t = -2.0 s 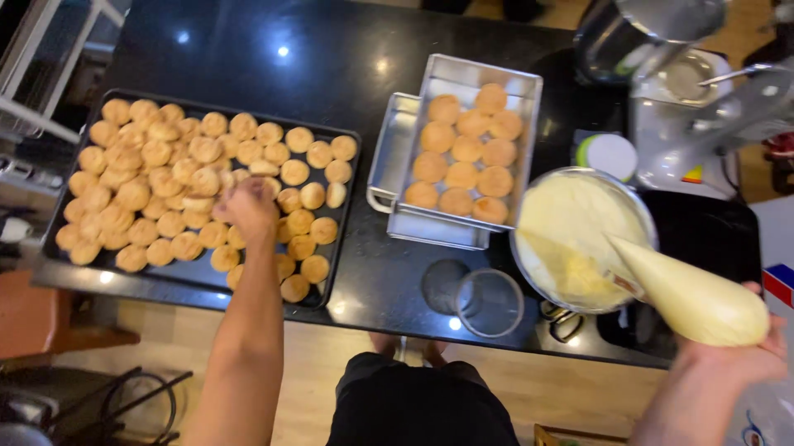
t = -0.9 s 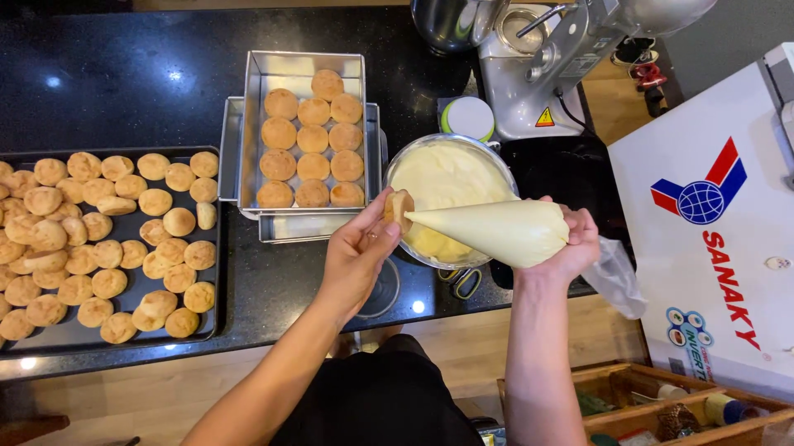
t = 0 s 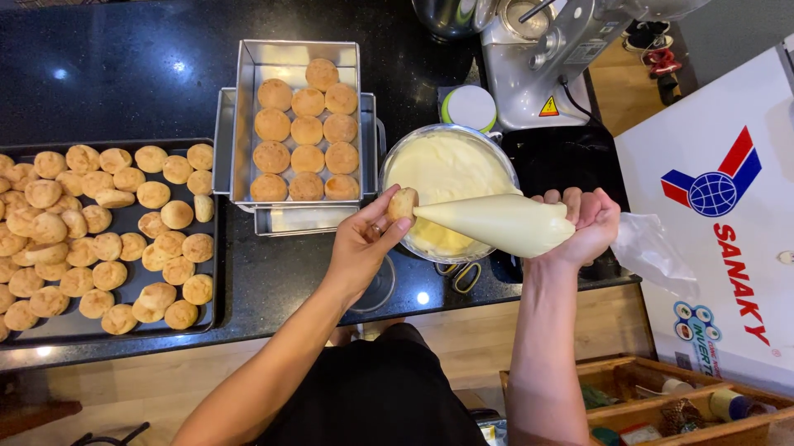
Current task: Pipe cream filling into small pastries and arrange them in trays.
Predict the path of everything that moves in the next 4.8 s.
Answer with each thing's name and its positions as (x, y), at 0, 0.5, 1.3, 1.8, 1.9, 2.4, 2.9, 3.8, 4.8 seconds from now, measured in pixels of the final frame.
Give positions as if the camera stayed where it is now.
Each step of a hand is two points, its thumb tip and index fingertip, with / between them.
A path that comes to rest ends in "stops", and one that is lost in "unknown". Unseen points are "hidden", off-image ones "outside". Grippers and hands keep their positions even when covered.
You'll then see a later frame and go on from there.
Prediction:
cream-filled piping bag: (509, 224) (506, 223) (513, 226) (557, 242) (567, 244) (583, 255) (577, 246) (574, 245) (562, 228)
round golden pastry: (401, 206) (405, 206) (409, 213) (418, 219) (423, 222) (378, 158) (327, 84) (279, 69) (275, 66)
left hand: (408, 224)/(400, 185) (411, 225)/(405, 186) (414, 227)/(410, 196) (413, 223)/(417, 209) (421, 229)/(426, 210) (437, 270)/(459, 245) (340, 110)/(331, 74) (274, 75)/(272, 54) (249, 88)/(255, 72)
right hand: (602, 193)/(583, 226) (601, 194)/(581, 224) (600, 206)/(587, 231) (656, 235)/(638, 260) (668, 239)/(648, 264) (677, 264)/(667, 284) (665, 249)/(649, 272) (666, 246)/(651, 267) (655, 224)/(639, 246)

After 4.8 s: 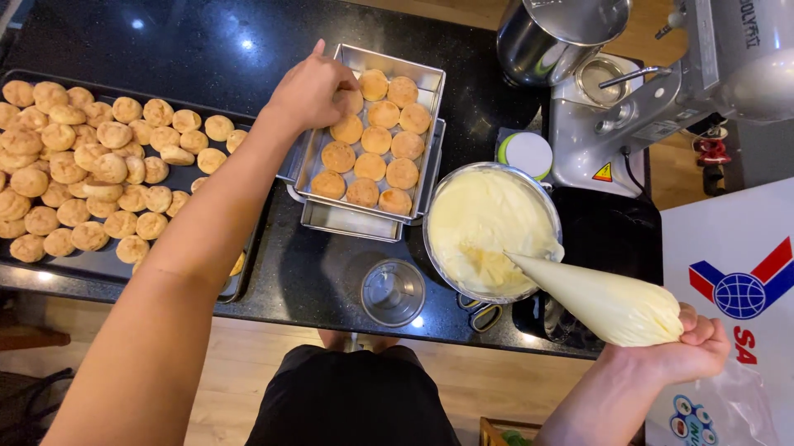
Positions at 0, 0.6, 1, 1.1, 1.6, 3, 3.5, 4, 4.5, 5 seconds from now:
cream-filled piping bag: (610, 304) (612, 303) (630, 314) (632, 325) (621, 327) hidden hidden (609, 278) (567, 272) (568, 290)
deep metal tray of pastries: (373, 134) (371, 131) (351, 55) outside (310, 46) (295, 47) stops
round golden pastry: (373, 84) (371, 79) outside outside (306, 7) (306, 15) stops
round golden pastry: (210, 227) (210, 227) (210, 227) (210, 227) (210, 227) (210, 227) (199, 226) (188, 226) (420, 224) (474, 243)
left hand: (343, 99)/(353, 86) (335, 109)/(320, 126) (302, 34)/(291, 58) outside/(271, 14) (274, 30)/(264, 44) (263, 225)/(256, 221) (206, 228)/(200, 214) (193, 220)/(183, 213) (404, 225)/(416, 204) (461, 252)/(471, 221)
right hand: (711, 327)/(691, 346) (713, 334)/(689, 342) (704, 324)/(690, 340) (696, 321)/(683, 334) (661, 299)/(649, 311) unknown

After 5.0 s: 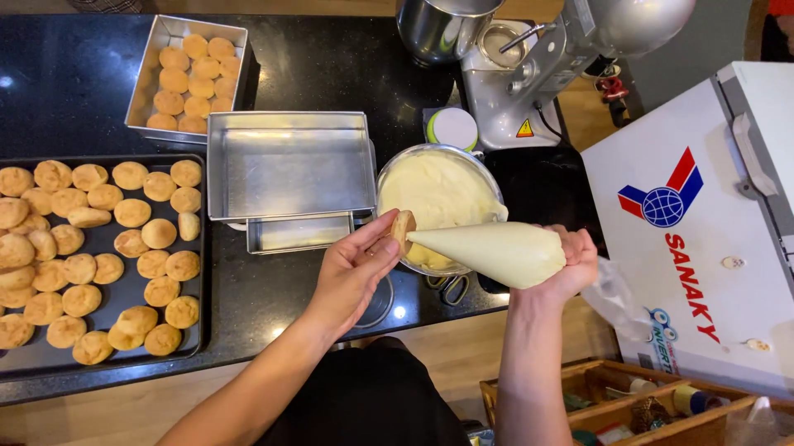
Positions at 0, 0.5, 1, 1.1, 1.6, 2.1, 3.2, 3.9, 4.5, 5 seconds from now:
cream-filled piping bag: (502, 251) (496, 251) (501, 253) (501, 257) (497, 276) (500, 279) (508, 281) stops
round golden pastry: (403, 232) (401, 233) (408, 230) (411, 234) (424, 238) (432, 241) (430, 247) (426, 250) (425, 251) (429, 257)
left hand: (391, 244)/(397, 212) (397, 247)/(397, 215) (409, 250)/(404, 214) (413, 252)/(406, 216) (432, 257)/(427, 217) (444, 254)/(440, 220) (445, 261)/(438, 228) (428, 260)/(430, 236) (434, 265)/(433, 234) (435, 278)/(436, 206)
right hand: (581, 235)/(571, 267) (580, 226)/(567, 259) (574, 239)/(566, 263) (570, 247)/(563, 270) (570, 276)/(557, 301) (584, 281)/(561, 302) (593, 279)/(568, 302) (589, 283)/(572, 304) (595, 291)/(578, 308) (597, 290)/(575, 309)

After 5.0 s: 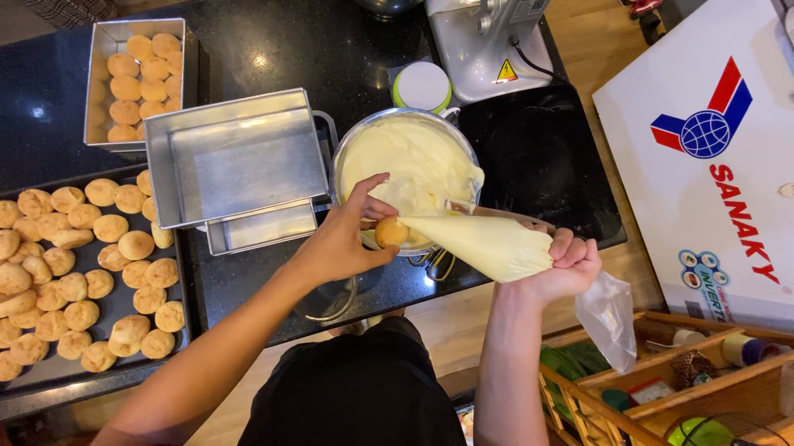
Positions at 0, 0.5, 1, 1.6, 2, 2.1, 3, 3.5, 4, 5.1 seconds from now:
cream-filled piping bag: (493, 245) (495, 255) (527, 254) (543, 256) (531, 250) (528, 250) (510, 239) (468, 200) (384, 147) (445, 168)
round golden pastry: (391, 232) (374, 214) (413, 239) (364, 212) (318, 189) (302, 185) stops
left hand: (396, 254)/(387, 177) (370, 228)/(366, 178) (408, 265)/(424, 202) (368, 232)/(351, 172) (317, 185)/(283, 143) (324, 197)/(303, 155) (391, 318)/(379, 274) (361, 240)/(350, 185) (400, 80)/(388, 30) (413, 203)/(378, 126)
right hand: (590, 243)/(564, 268) (594, 255)/(558, 274) (639, 271)/(597, 284) (659, 280)/(618, 292) (649, 265)/(608, 283) (646, 264)/(606, 282) (626, 246)/(588, 266) (576, 162)/(543, 196) (379, 141)/(369, 120) (453, 113)/(430, 132)

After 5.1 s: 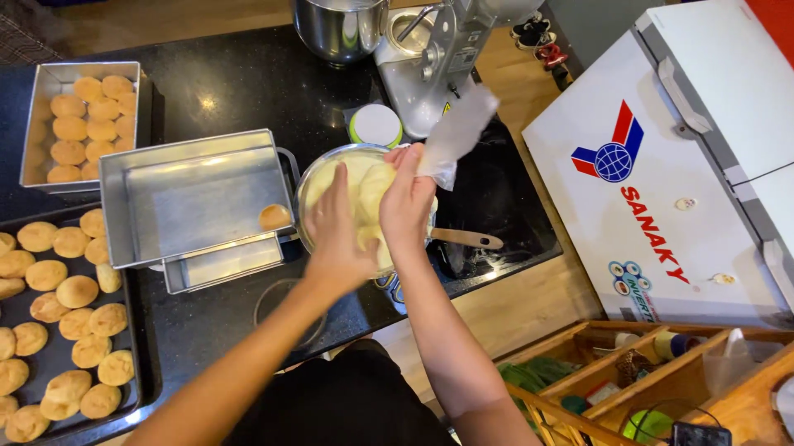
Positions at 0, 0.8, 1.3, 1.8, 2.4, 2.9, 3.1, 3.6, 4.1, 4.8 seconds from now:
cream-filled piping bag: (403, 198) (417, 192) (421, 201) (430, 222) (460, 231) (468, 228) (464, 227) (447, 247) (362, 305) (466, 228)
left hand: (376, 231)/(341, 163) (415, 243)/(388, 141) (417, 231)/(401, 139) (419, 333)/(414, 293) (426, 264)/(418, 248) (416, 281)/(417, 268) (417, 279)/(417, 269) (417, 273)/(418, 258) (423, 304)/(420, 285) (142, 337)/(113, 325)
right hand: (407, 151)/(387, 167) (461, 147)/(428, 174) (455, 162)/(415, 176) (512, 196)/(476, 217) (546, 200)/(513, 224) (550, 191)/(518, 219) (542, 188)/(512, 217) (523, 212)/(493, 241) (359, 328)/(364, 330) (542, 223)/(512, 240)

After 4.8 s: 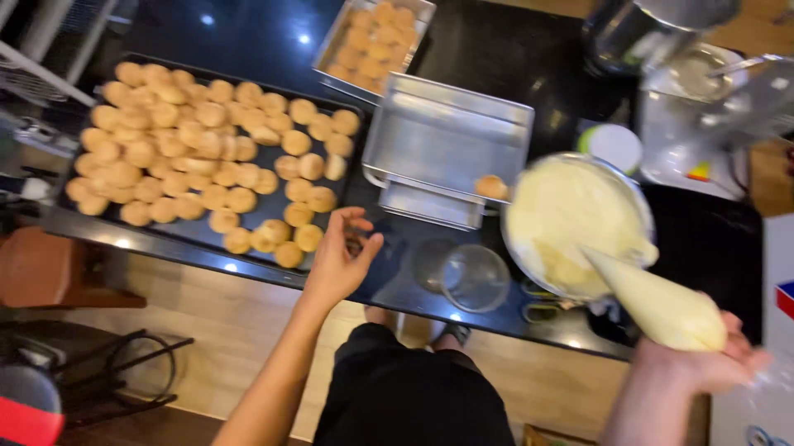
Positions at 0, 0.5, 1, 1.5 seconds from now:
cream-filled piping bag: (667, 310) (661, 312) (655, 314) (648, 316)
oblong-looking golden pastry: (264, 135) (264, 135) (279, 115) (295, 92)
left hand: (382, 239)/(364, 216) (319, 179)/(309, 149) (287, 121)/(279, 113) (299, 98)/(288, 92)

